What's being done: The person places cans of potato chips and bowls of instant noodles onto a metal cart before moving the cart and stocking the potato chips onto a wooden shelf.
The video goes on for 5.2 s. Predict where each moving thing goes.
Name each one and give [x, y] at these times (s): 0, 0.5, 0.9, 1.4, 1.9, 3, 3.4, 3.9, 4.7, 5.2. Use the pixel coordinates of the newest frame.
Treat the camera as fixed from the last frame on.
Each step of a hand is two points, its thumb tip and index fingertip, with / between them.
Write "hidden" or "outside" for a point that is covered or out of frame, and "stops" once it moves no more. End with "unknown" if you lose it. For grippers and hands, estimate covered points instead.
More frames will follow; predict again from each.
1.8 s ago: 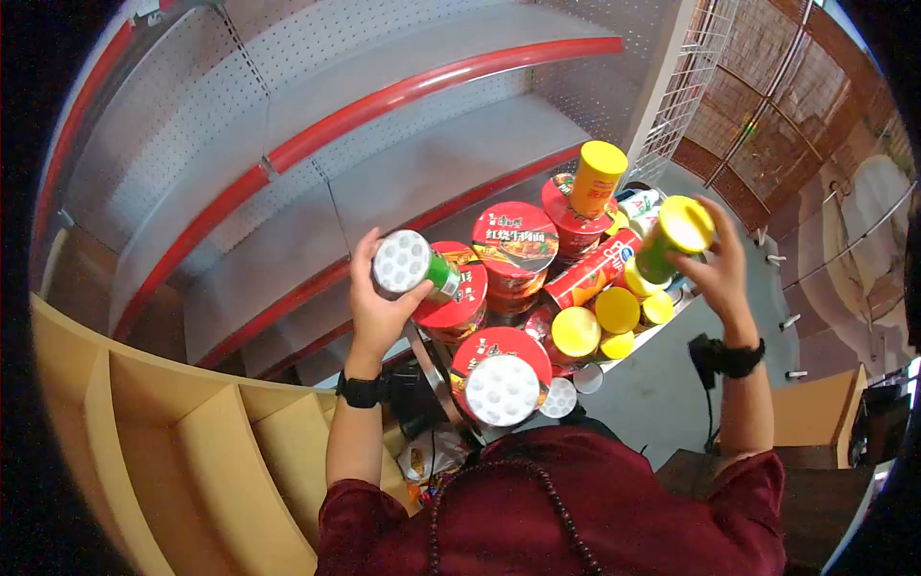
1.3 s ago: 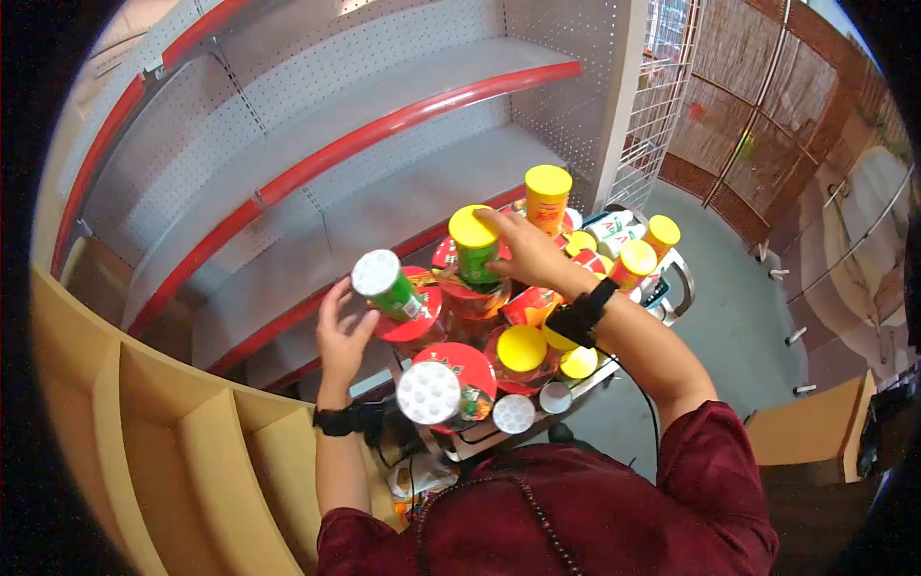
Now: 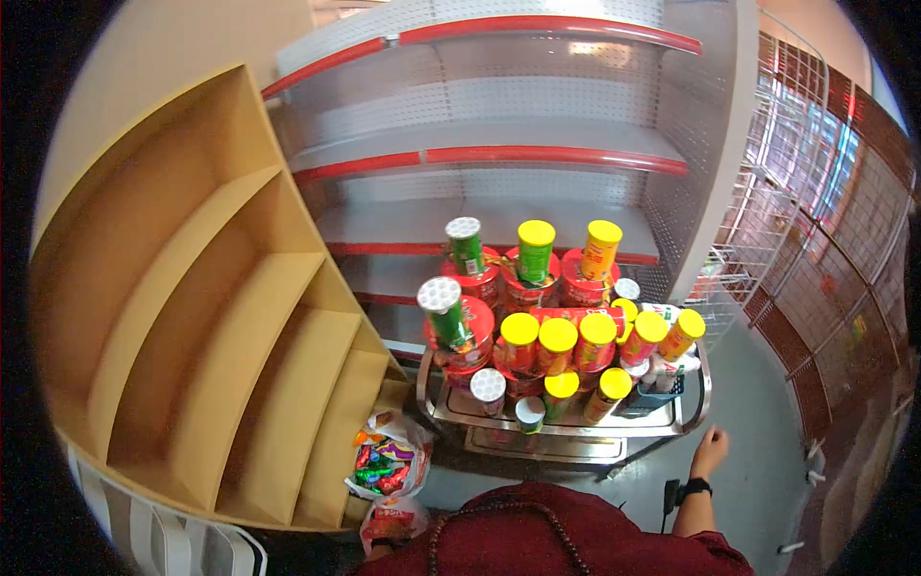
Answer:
left hand: [401, 511]/[394, 514] [438, 540]/[432, 543] [468, 560]/[459, 557] [513, 553]/[503, 542] [603, 523]/[585, 515] [603, 535]/[589, 537] [586, 549]/[578, 551] [595, 507]/[584, 504] [541, 557]/[534, 559] [490, 542]/[482, 545]
right hand: [711, 428]/[710, 435] [629, 513]/[634, 513] [678, 552]/[676, 552] [725, 508]/[725, 509] [758, 497]/[756, 498] [740, 492]/[739, 492] [744, 487]/[742, 489] [741, 500]/[739, 501] [714, 405]/[710, 410] [702, 376]/[692, 384]

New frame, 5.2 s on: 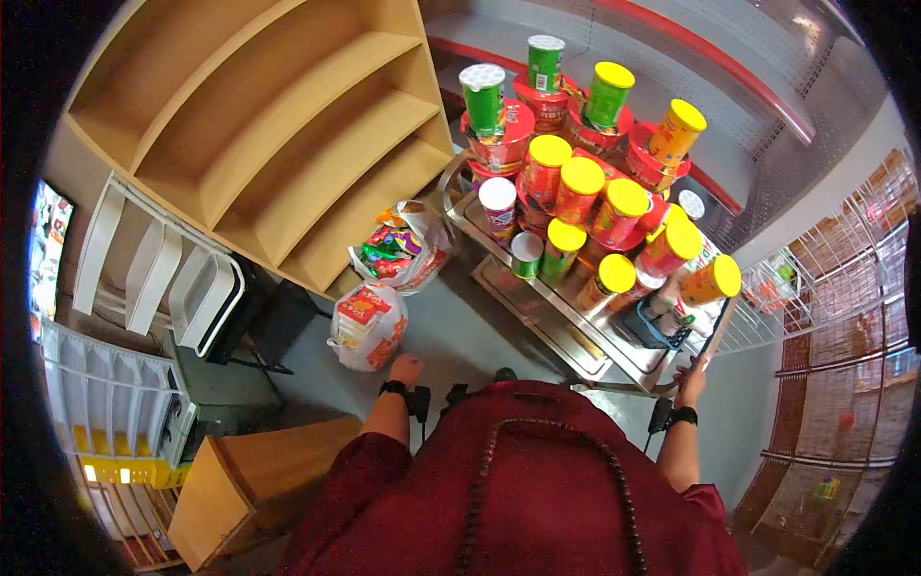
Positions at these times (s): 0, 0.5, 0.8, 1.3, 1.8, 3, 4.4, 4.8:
metal cart: [587, 285] [580, 280] [577, 271] [581, 268] [587, 265] [577, 275] [589, 277] [579, 269]
left hand: [422, 362]/[415, 362] [416, 364]/[409, 360] [407, 367]/[405, 369] [419, 335]/[411, 338] [418, 335]/[422, 324] [406, 347]/[405, 331] [435, 378]/[433, 375] [439, 375]/[433, 362]

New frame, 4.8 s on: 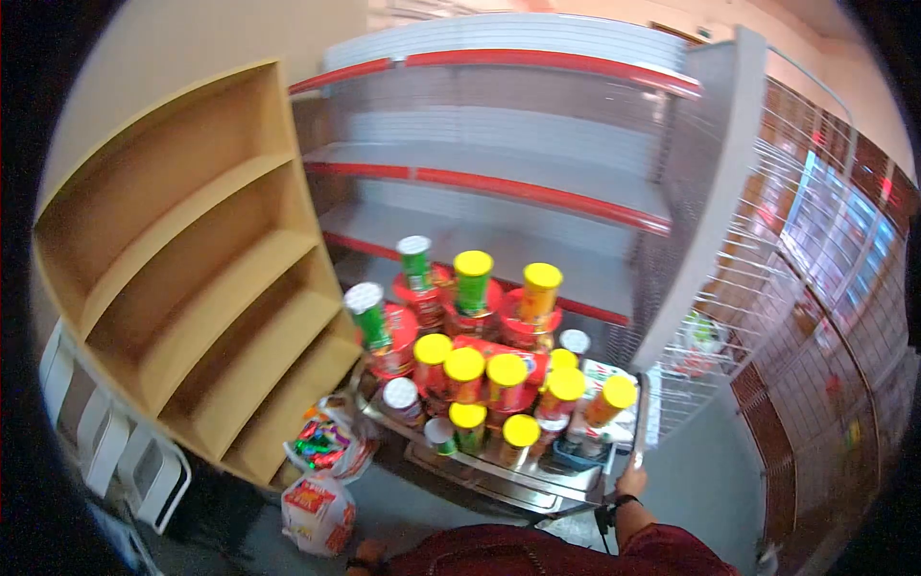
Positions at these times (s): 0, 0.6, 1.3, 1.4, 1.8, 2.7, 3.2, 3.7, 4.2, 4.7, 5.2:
left hand: [398, 549]/[388, 539] [408, 527]/[398, 517] [446, 575]/[431, 571] outside outside outside outside [346, 540]/[339, 526] [344, 519]/[342, 516] [347, 510]/[349, 508] [341, 508]/[341, 513]
right hand: [628, 457]/[630, 470] [629, 457]/[626, 470] [618, 453]/[613, 461] [620, 452]/[613, 462] [620, 447]/[612, 457] [626, 450]/[632, 456] [638, 453]/[631, 459] [647, 454]/[637, 464] [645, 455]/[641, 460] [643, 458]/[637, 464] [644, 460]/[635, 467]

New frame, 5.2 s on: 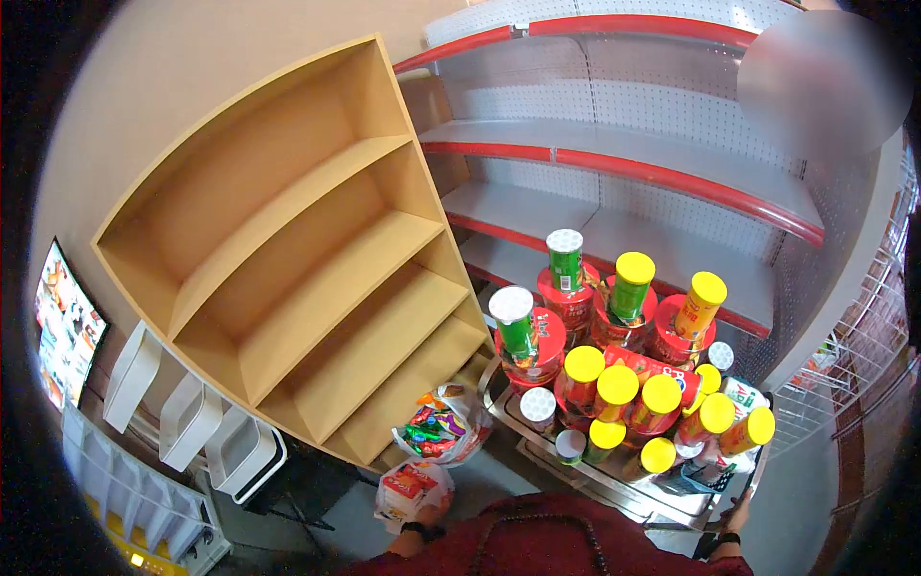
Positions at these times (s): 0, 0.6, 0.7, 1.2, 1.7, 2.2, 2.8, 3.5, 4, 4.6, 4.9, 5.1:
yellow Lay's chip can: [649, 461] [649, 461] [649, 461] [649, 461] [649, 461] [649, 461] [649, 461] [648, 458] [645, 444] [481, 356] [399, 313] [376, 302]
metal cart: [619, 449] [618, 449] [617, 448] [615, 448] [615, 447] [615, 443] [614, 426] stops
left hand: [444, 504]/[442, 508] [449, 519]/[443, 518] [449, 513]/[443, 516] [448, 510]/[444, 507] [441, 520]/[438, 525] [431, 534]/[430, 528] [442, 510]/[438, 508] [446, 502]/[444, 500] [451, 446]/[450, 438] [433, 403]/[454, 387] [372, 358]/[383, 344] [343, 338]/[359, 326]
right hand: [753, 490]/[741, 493] [751, 488]/[736, 495] [751, 488]/[735, 495] [751, 490]/[737, 494] [750, 489]/[734, 499] [750, 487]/[734, 498] [755, 487]/[765, 489] [650, 475]/[664, 441] [668, 427]/[694, 378] [474, 300]/[496, 273] [370, 347]/[383, 312] [346, 343]/[359, 311]

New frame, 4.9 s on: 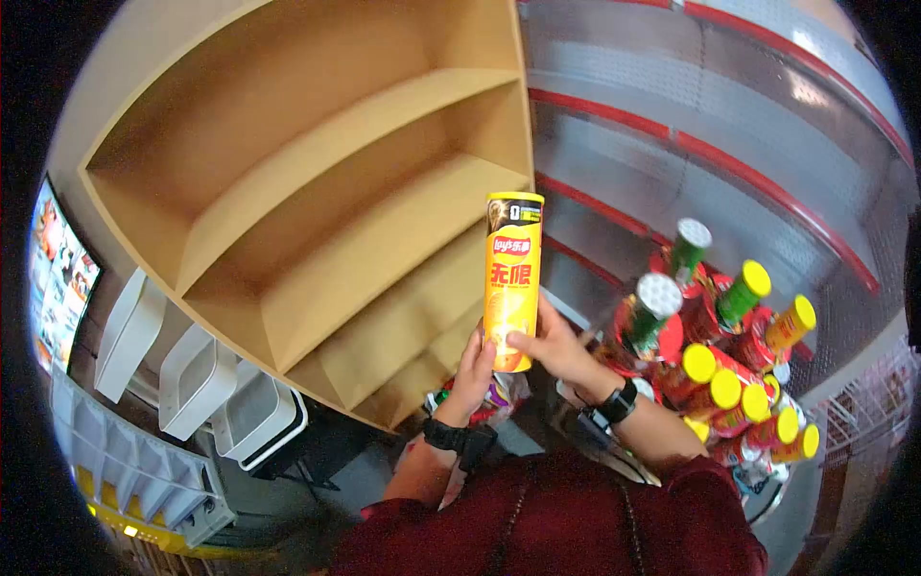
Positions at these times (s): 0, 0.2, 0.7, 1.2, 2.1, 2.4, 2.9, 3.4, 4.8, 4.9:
yellow Lay's chip can: [512, 282] [482, 265] [488, 268] [479, 276] [378, 250] [240, 171] [248, 137] [296, 107] [296, 116] [296, 116]
left hand: [489, 341]/[494, 320] [446, 311]/[460, 294] [471, 309]/[473, 286] [476, 311]/[475, 290] [397, 282]/[389, 265] [287, 197]/[253, 182] [273, 157]/[253, 153] [316, 128]/[292, 124] [555, 380]/[561, 365] [559, 386]/[564, 371]
right hand: [509, 334]/[517, 286] [463, 322]/[473, 278] [459, 322]/[479, 264] [572, 384]/[575, 355] [635, 404]/[636, 379] [589, 386]/[593, 363] [561, 371]/[564, 351] [561, 377]/[567, 357] [651, 464]/[662, 456] [653, 476]/[665, 469]

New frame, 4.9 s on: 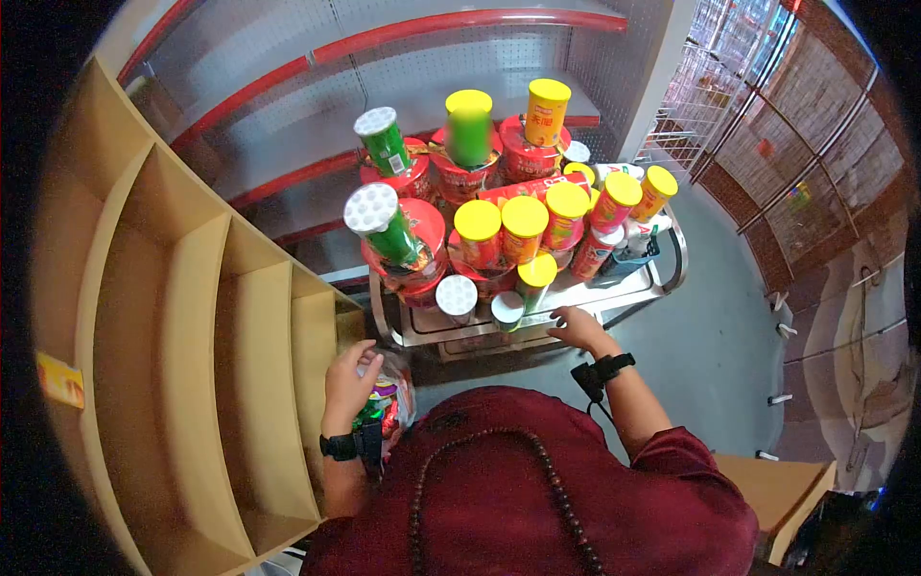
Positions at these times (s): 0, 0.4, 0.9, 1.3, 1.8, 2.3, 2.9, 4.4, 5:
purple chip can: [458, 300] [458, 300] [458, 300] [454, 298] [399, 338] [304, 338] [250, 364] [269, 386] [281, 381]
left hand: [379, 360]/[372, 344] [392, 366]/[384, 352] [388, 377]/[379, 365] [392, 385]/[381, 372] [413, 374]/[383, 341] [298, 362]/[305, 336] [239, 390]/[264, 359] [309, 418]/[267, 395] [325, 430]/[274, 392]
right hand: [547, 332]/[552, 316] [550, 314]/[554, 297] [497, 317]/[487, 297] [465, 313]/[454, 278] [395, 327]/[387, 259] [323, 382]/[303, 330] [290, 430]/[257, 352] [315, 437]/[277, 372] [329, 444]/[285, 388]

